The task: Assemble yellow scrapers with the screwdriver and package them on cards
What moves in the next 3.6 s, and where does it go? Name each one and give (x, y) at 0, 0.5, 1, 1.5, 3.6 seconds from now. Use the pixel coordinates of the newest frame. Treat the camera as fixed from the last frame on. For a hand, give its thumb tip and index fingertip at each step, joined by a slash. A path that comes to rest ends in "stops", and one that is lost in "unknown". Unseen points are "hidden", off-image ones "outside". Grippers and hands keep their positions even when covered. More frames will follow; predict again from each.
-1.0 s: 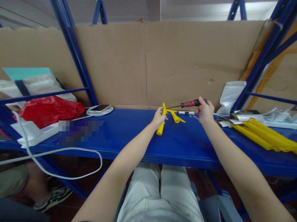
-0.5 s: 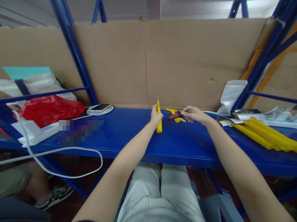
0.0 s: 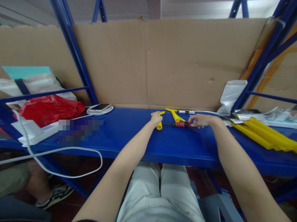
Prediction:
black and white packaging card: (187, 112) (187, 112) (184, 112) (186, 105) (174, 107)
right hand: (191, 126)/(189, 125) (194, 114)/(196, 115) (186, 113)/(192, 111) (189, 107)/(193, 106) (181, 107)/(183, 108)

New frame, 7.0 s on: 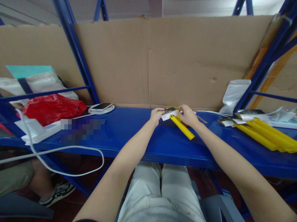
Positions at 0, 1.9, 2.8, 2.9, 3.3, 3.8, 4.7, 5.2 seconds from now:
yellow scraper: (179, 124) (259, 129) (258, 129) (258, 130) (264, 125) stops
yellow scraper: (177, 116) (177, 116) (177, 116) (177, 116) (177, 116) (175, 114) (171, 113) (164, 110)
black and white packaging card: (169, 113) (247, 112) (242, 114) (240, 114) (245, 113) stops
right hand: (177, 111)/(177, 109) (253, 119)/(248, 115) (248, 118)/(248, 114) (241, 115)/(242, 113) (192, 117)/(191, 116) (176, 119)/(174, 115) (175, 114)/(173, 111) (170, 117)/(166, 116)

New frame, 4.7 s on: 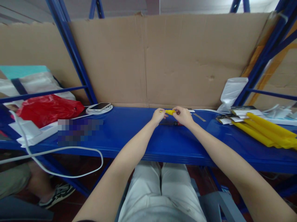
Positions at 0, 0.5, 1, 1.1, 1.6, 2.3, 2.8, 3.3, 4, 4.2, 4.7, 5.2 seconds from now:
yellow scraper: (170, 112) (163, 109) (175, 111) (175, 112) (161, 116) stops
thin metal blade: (200, 117) (200, 117) (200, 117) (200, 117) (200, 117) (200, 117) (197, 116) (191, 114) (176, 110) (174, 109) (177, 109) (174, 108)
left hand: (164, 111)/(166, 111) (165, 109)/(165, 107) (171, 117)/(175, 114) (173, 120)/(176, 117) (169, 115)/(168, 113) stops
right hand: (174, 113)/(171, 110) (169, 116)/(165, 115) (184, 102)/(185, 97) (186, 102)/(187, 97) (172, 113)/(169, 110) (197, 115)/(202, 114) (196, 117)/(202, 117) unknown

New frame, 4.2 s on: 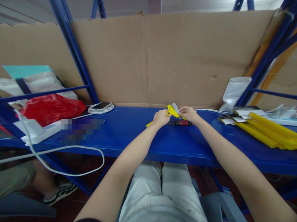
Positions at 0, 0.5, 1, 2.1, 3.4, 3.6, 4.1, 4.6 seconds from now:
left hand: (170, 114)/(168, 113) (172, 115)/(170, 114) (171, 115)/(170, 113) (170, 113)/(173, 106) (172, 115)/(175, 109) stops
right hand: (179, 115)/(178, 113) (182, 109)/(182, 108) (179, 109)/(180, 107) (177, 110)/(178, 112) (176, 110)/(178, 113) (182, 108)/(181, 111) (186, 117)/(185, 117) (182, 119)/(183, 116)

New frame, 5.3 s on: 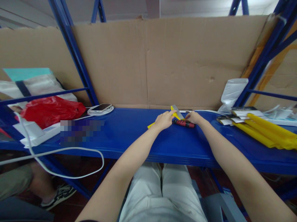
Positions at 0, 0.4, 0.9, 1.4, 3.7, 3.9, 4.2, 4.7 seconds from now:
small yellow clamp plate: (186, 119) (186, 118) (187, 118) (188, 118) (181, 109) (179, 112) stops
right hand: (185, 120)/(184, 120) (191, 121)/(190, 121) (192, 120)/(189, 118) (190, 119)/(190, 118) (178, 106)/(182, 109) (175, 109)/(179, 112) (176, 111)/(179, 112) (176, 110)/(180, 110)

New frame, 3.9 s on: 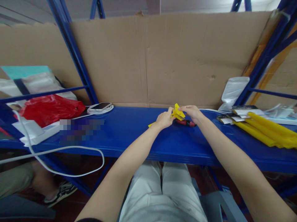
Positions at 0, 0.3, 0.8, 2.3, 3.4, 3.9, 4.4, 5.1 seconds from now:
right hand: (175, 108)/(179, 110) (176, 110)/(179, 111) (176, 109)/(181, 109) (197, 115)/(194, 111) (193, 115)/(190, 114) unknown

